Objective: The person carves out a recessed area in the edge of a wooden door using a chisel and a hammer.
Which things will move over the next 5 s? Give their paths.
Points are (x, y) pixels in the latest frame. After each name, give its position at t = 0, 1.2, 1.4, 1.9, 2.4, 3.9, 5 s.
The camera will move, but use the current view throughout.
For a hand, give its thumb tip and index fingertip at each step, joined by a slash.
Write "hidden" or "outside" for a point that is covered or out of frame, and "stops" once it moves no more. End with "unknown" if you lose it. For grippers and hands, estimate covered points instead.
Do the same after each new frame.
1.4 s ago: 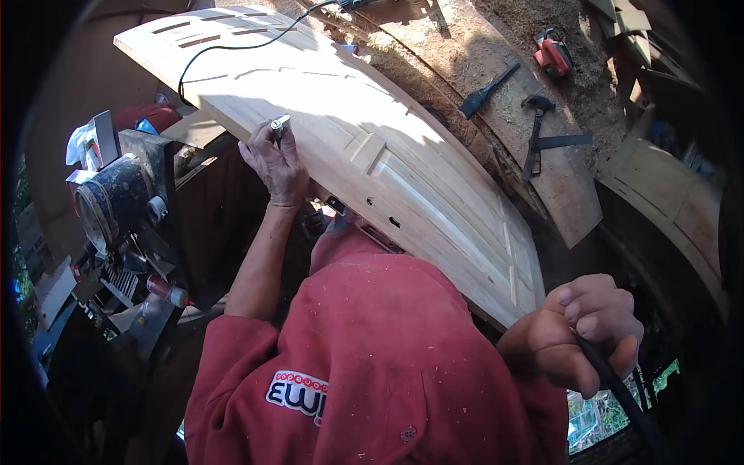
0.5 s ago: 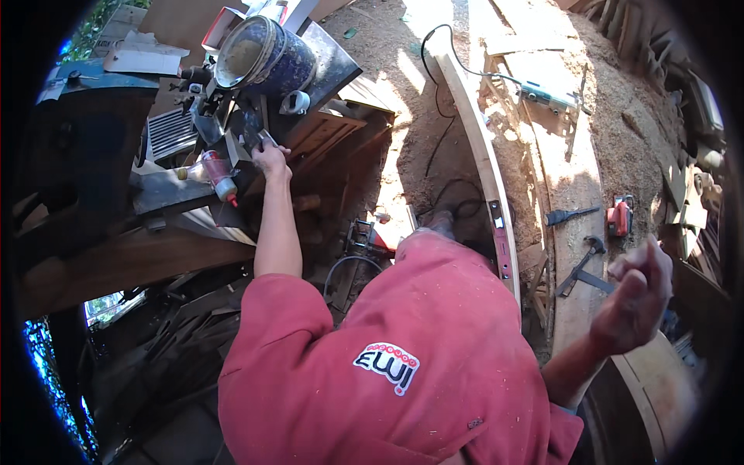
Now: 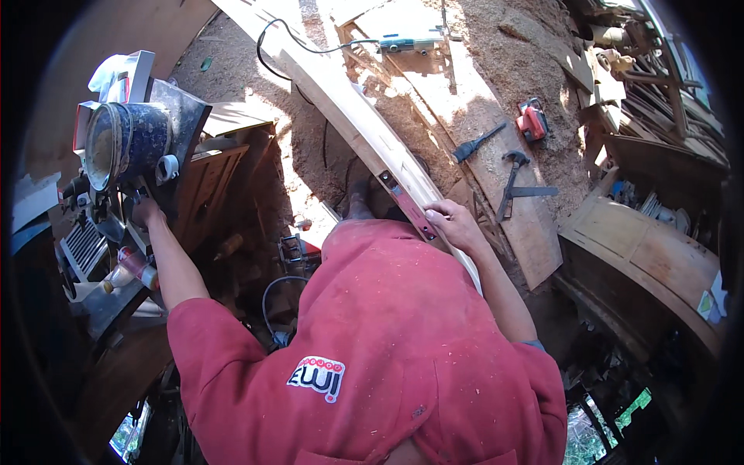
chisel with black wrapped handle: (477, 143) (477, 143) (482, 140) (475, 146) (475, 200) (458, 192) (460, 194)
mortise lock with black case: (407, 206) (397, 217) (390, 220) (384, 222) (393, 214) (392, 204) (394, 204)
left hand: (141, 197)/(145, 201) (379, 221)/(391, 229) (363, 225)/(378, 228) (352, 233)/(369, 231) (356, 226)/(375, 220) (391, 226)/(394, 221) (387, 224)/(383, 228)
right hand: (428, 215)/(427, 210) (427, 204)/(420, 197) (472, 145)/(484, 147) (474, 134)/(489, 135) (466, 204)/(458, 202) (420, 257)/(424, 226) (427, 259)/(426, 227)

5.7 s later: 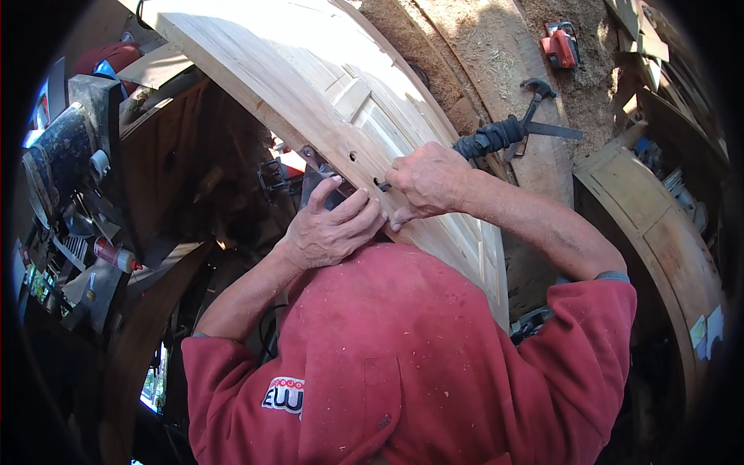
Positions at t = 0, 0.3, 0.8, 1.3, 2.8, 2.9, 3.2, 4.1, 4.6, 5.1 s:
chisel with black wrapped handle: (456, 152) (463, 173) (457, 155) (458, 171) (462, 172) (462, 170) (463, 166) (455, 164) stops
mortise lock with black case: (330, 187) (331, 188) (330, 186) (330, 190) (333, 181) (334, 180) (351, 188) (343, 187) (336, 184) (334, 181)
left hand: (363, 230)/(381, 215) (364, 228)/(381, 212) (362, 227)/(380, 212) (364, 230)/(382, 218) (351, 213)/(364, 196) (346, 207)/(359, 190) (320, 189)/(333, 165) (324, 181)/(316, 174) (319, 187)/(311, 178) (306, 180)/(301, 150)
right hand: (403, 229)/(412, 185) (398, 227)/(414, 192) (397, 218)/(409, 184) (403, 202)/(405, 187) (398, 189)/(409, 187) (396, 188)/(408, 186) (396, 188)/(411, 185) (390, 191)/(404, 185) (397, 191)/(402, 187) (388, 189)/(401, 187)

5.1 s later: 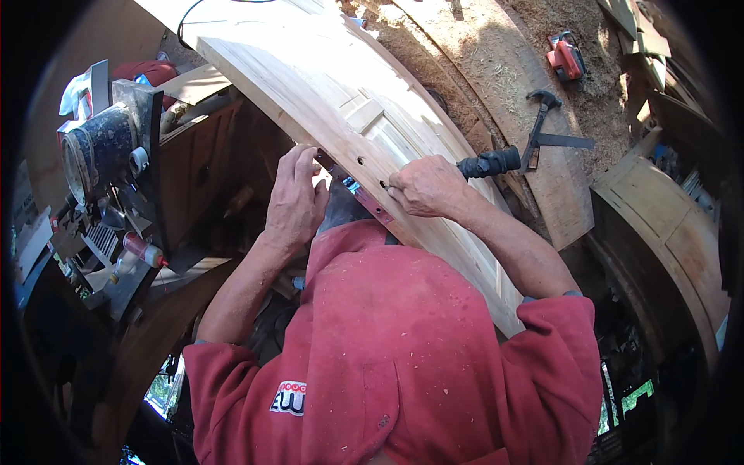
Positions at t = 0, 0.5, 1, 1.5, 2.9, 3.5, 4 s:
chisel with black wrapped handle: (457, 172) (456, 170) (449, 158) (486, 151) (518, 117) (466, 189) (430, 172)
mortise lock with black case: (352, 193) (344, 191) (346, 195) (336, 193) (512, 79) stops
left hand: (320, 180)/(314, 153) (317, 149)/(311, 152) (332, 146)/(313, 160) (333, 154)/(317, 159) (340, 165)/(340, 154) (446, 202)/(478, 174) (409, 186)/(411, 165)
right hand: (396, 192)/(409, 191) (398, 190)/(408, 190) (399, 190)/(405, 188) (440, 141)/(452, 137) (521, 84)/(523, 94) (452, 204)/(442, 201) (441, 181)/(430, 168)

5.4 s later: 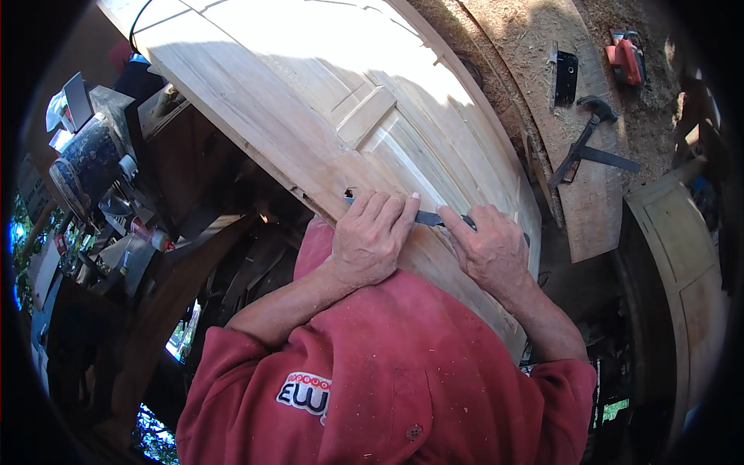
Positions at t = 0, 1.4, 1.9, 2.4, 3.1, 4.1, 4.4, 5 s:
chisel with black wrapped handle: (435, 220) (431, 249) (427, 255) (438, 205) (441, 216) (436, 205) (435, 191) (433, 159)
left hand: (405, 226)/(416, 193) (413, 255)/(426, 224) (408, 261)/(419, 239) (202, 172)/(172, 158) (172, 35)/(177, 41) (170, 38)/(172, 43) stops
right hand: (454, 233)/(447, 212) (444, 265)/(453, 249) (419, 243)/(417, 272) (411, 200)/(412, 190) (391, 206)/(394, 198) (382, 206)/(385, 195) (385, 204)/(383, 189) (381, 196)/(374, 179)

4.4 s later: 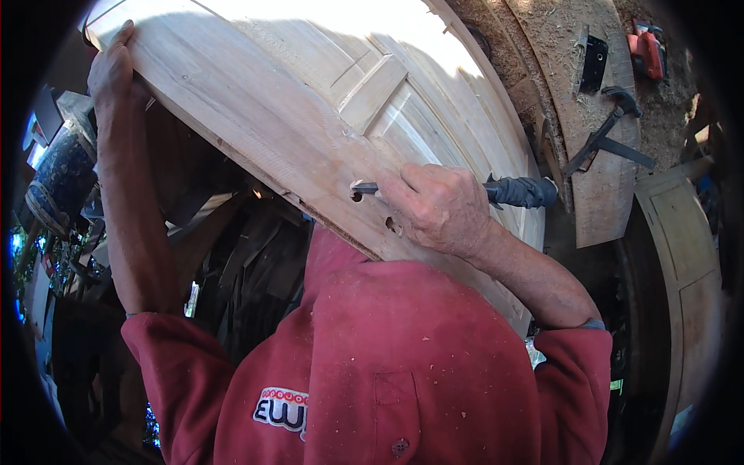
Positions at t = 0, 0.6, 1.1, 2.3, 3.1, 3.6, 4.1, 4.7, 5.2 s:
chisel with black wrapped handle: (456, 191) (454, 152) (445, 244) (451, 175) (458, 181) (476, 244) (451, 197) (428, 133) (459, 190)
left hand: (131, 22)/(136, 27) (134, 25)/(134, 31) (132, 25)/(137, 25) (121, 34)/(129, 29) (123, 36)/(133, 35) (127, 36)/(139, 32) (119, 47)/(127, 40) (115, 43)/(123, 40) (107, 53)/(118, 41)
right hand: (397, 204)/(395, 187) (392, 193)/(383, 175) (390, 217)/(404, 217) (394, 199)/(399, 189) (399, 199)/(405, 184) (393, 223)/(398, 215) (389, 208)/(395, 200) (386, 192)/(379, 175) (398, 217)/(407, 195)

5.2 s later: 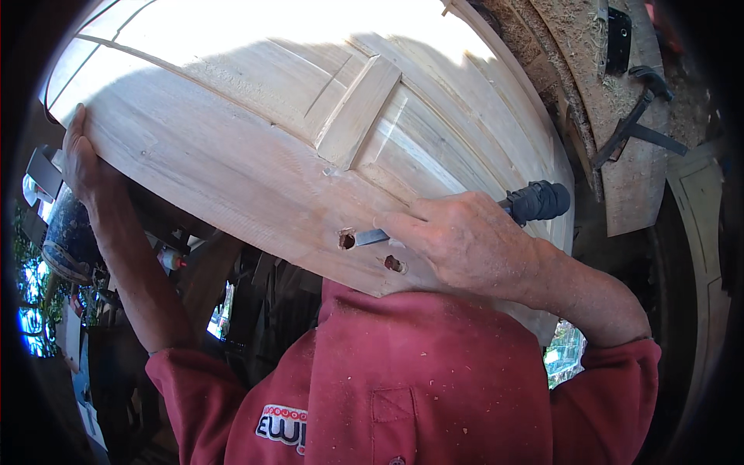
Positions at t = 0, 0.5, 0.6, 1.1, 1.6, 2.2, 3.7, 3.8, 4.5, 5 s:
chisel with black wrapped handle: (467, 219) (467, 232) (467, 240) (516, 320) (493, 217) (457, 267) (471, 254) (470, 249) (451, 330) (441, 351)
left hand: (80, 120)/(89, 103) (84, 113)/(93, 102) (84, 111)/(93, 102) (87, 110)/(96, 102) (88, 111)/(99, 107) (86, 109)/(93, 108) (93, 96)/(99, 79) (92, 99)/(99, 83) (94, 96)/(98, 91) (107, 106)/(104, 83)
right hand: (398, 257)/(407, 228) (381, 257)/(394, 239) (374, 258)/(388, 244) (356, 260)/(380, 255) (389, 243)/(419, 238) (394, 264)/(402, 255) (397, 246)/(398, 228) (397, 247)/(396, 227) (395, 275)/(409, 289) (381, 271)/(385, 300)

